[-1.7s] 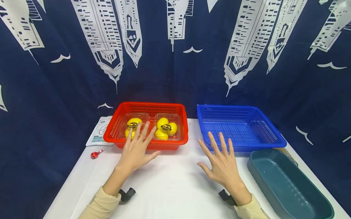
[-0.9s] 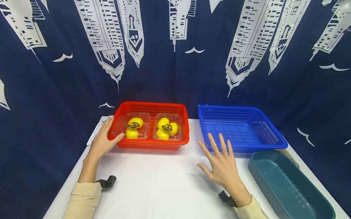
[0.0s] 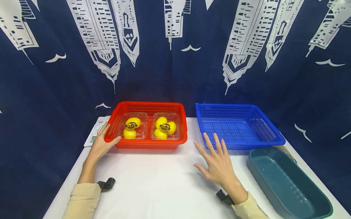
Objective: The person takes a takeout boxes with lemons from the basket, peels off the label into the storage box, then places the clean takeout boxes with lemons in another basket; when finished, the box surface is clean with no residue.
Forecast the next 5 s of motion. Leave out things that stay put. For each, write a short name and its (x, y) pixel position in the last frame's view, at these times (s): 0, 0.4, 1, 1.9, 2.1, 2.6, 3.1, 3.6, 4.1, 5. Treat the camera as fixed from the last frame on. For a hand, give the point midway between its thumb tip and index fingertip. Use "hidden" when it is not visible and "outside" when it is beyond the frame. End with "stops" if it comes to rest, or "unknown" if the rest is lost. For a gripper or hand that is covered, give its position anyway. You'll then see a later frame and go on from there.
black and yellow sticker label: (165, 127) (165, 127) (165, 127) (165, 127) (162, 127) (162, 127) (162, 127) (160, 127) (158, 127) (156, 126)
right hand: (198, 153) (191, 150) (178, 122) (165, 118) (165, 120) (168, 121) stops

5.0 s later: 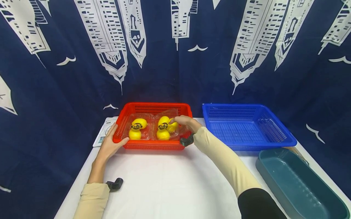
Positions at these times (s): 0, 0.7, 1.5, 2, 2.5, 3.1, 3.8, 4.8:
clear plastic box with three lemons: (166, 125) (166, 122) (171, 121) (181, 125) (193, 138) (202, 165) (205, 172) (205, 175)
black and yellow sticker label: (163, 127) (162, 123) (169, 119) (180, 122) (194, 138) (204, 166) (206, 174) (206, 176)
right hand: (176, 123) (176, 121) (186, 120) (198, 123) (209, 139) (218, 163) (221, 172) (221, 175)

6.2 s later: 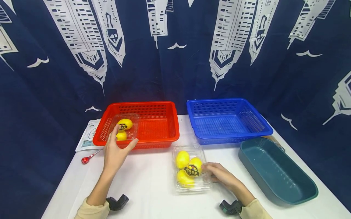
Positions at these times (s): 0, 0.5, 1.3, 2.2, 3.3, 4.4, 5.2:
left hand: (131, 132) (168, 154) (178, 158) (178, 159) unknown
right hand: (206, 167) (205, 166) (205, 166) (207, 161) (195, 169) stops

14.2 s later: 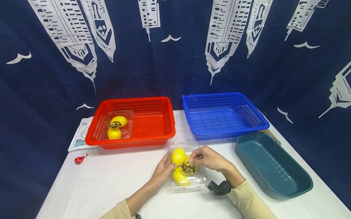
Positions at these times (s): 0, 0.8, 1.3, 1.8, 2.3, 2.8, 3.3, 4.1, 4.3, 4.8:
black and yellow sticker label: (189, 168) (189, 168) (190, 168) (189, 167) (190, 167) (190, 167) (190, 166) (191, 165) (192, 164) (207, 155)
right hand: (195, 165) (195, 164) (196, 164) (196, 163) (196, 163) (197, 162) (197, 162) (196, 162) (197, 162) (212, 154)

